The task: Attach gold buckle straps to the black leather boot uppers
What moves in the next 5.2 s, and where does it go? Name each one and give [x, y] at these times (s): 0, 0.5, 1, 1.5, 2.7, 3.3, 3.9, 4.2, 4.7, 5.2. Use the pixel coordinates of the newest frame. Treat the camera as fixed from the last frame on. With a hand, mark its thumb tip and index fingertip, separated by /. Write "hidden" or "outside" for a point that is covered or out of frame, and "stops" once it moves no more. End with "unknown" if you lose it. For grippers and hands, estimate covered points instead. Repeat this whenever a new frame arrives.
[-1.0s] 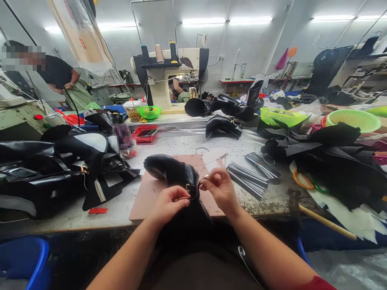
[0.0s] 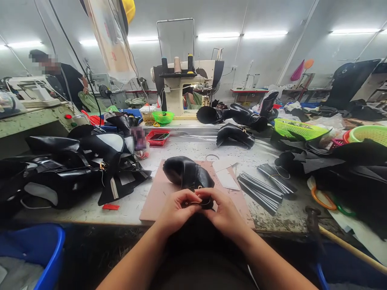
gold buckle strap: [200, 201] [201, 203] [207, 202] [208, 206] [209, 204] [204, 204] [202, 202] [201, 206] stops
left hand: [200, 206]/[199, 204] [201, 209]/[203, 206] [205, 205]/[201, 200] [206, 205]/[201, 201] [209, 210]/[209, 201] [206, 210]/[202, 201] [205, 209]/[201, 198] [205, 212]/[202, 201] [203, 213]/[203, 195] [206, 212]/[200, 188]
right hand: [203, 207]/[195, 192] [205, 212]/[199, 192] [215, 209]/[213, 213] [217, 215]/[221, 213] [213, 211]/[211, 202] [215, 209]/[210, 208] [211, 205]/[205, 202] [210, 207]/[207, 209] [206, 204]/[206, 209] [204, 199]/[203, 196]

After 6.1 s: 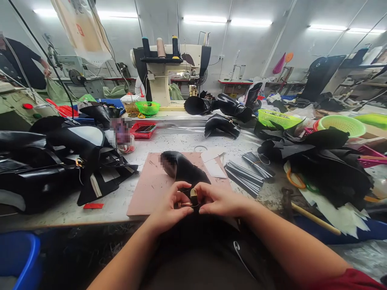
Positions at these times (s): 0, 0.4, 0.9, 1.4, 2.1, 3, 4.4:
left hand: [192, 210]/[189, 189] [193, 209]/[188, 194] [197, 208]/[188, 196] [197, 210]/[194, 202] [198, 211]/[198, 203] [200, 208]/[193, 202] [199, 199]/[199, 204]
right hand: [202, 213]/[196, 201] [202, 212]/[192, 196] [200, 211]/[195, 189] [199, 207]/[200, 201] [199, 203]/[202, 198] [202, 207]/[202, 195] [200, 204]/[200, 209]

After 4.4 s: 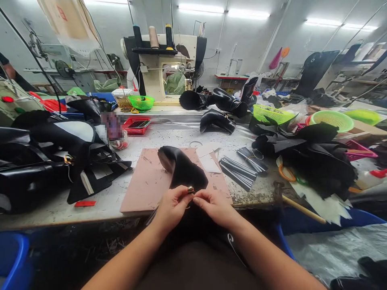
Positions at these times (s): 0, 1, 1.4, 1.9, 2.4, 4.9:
black leather boot upper: [184, 172] [184, 172] [185, 173] [187, 177] [177, 187] hidden
gold buckle strap: [190, 196] [189, 193] [181, 192] [180, 180] hidden hidden
left hand: [192, 195]/[192, 200] [191, 188]/[190, 192] [181, 196]/[181, 190] [168, 223]/[171, 200] [149, 186]/[148, 164] unknown
right hand: [193, 199]/[193, 204] [191, 196]/[197, 208] [212, 191]/[210, 191] [198, 142]/[206, 155] [195, 184]/[190, 188] [311, 118]/[315, 114]

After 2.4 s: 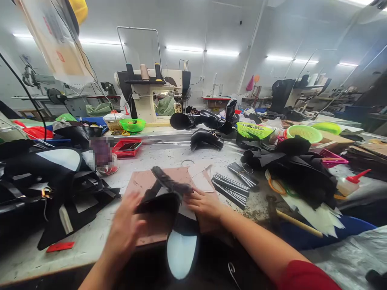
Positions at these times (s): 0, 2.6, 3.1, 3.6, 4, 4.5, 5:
black leather boot upper: [172, 213] hidden [176, 181] stops
black fabric boot lining: hidden [282, 140] [283, 141] [312, 91] [312, 214] [280, 232] [326, 238]
right hand: [191, 209]/[186, 213] [290, 135]/[292, 131] [283, 141]/[285, 139] [286, 118]/[272, 117] [273, 191]/[270, 186] [319, 188]/[326, 187] unknown

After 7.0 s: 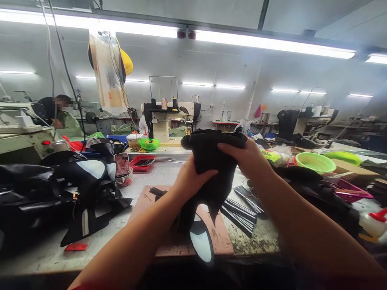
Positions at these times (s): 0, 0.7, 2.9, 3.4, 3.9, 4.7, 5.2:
black leather boot upper: [195, 230] hidden [182, 228] [178, 224] [172, 191] [184, 220] [182, 222]
black fabric boot lining: [210, 171] [211, 198] hidden hidden hidden [175, 252] [172, 252]
left hand: [216, 171]/[205, 154] [211, 179]/[211, 173] [189, 233]/[192, 222] unknown
right hand: [216, 147]/[218, 141] [228, 167]/[226, 156] [202, 219]/[198, 216] [184, 210]/[184, 202] [203, 215]/[197, 196] [189, 260]/[197, 260] [194, 257]/[200, 264]

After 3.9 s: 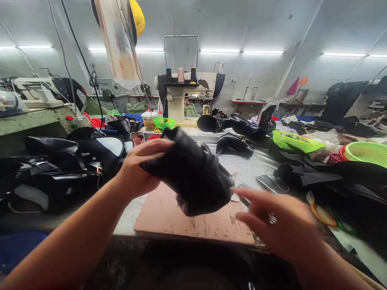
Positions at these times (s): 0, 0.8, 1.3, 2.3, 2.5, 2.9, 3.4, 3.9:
black leather boot upper: [192, 176] [205, 209] [204, 211] [201, 212] [202, 212] [201, 213] stops
black fabric boot lining: hidden [198, 244] [195, 245] [201, 225] [200, 210] [197, 202] stops
left hand: [170, 162]/[174, 164] [195, 212]/[196, 216] [198, 231]/[196, 227] [197, 217]/[187, 217] [190, 211]/[187, 202] [191, 207]/[188, 198] [194, 209]/[189, 205] [185, 209]/[186, 208]
right hand: [234, 210]/[230, 188] [218, 261]/[226, 259] [221, 255]/[228, 264] [213, 242]/[221, 235] [213, 219]/[218, 219] [207, 203]/[220, 207] [210, 202]/[222, 209] [209, 202]/[223, 205]

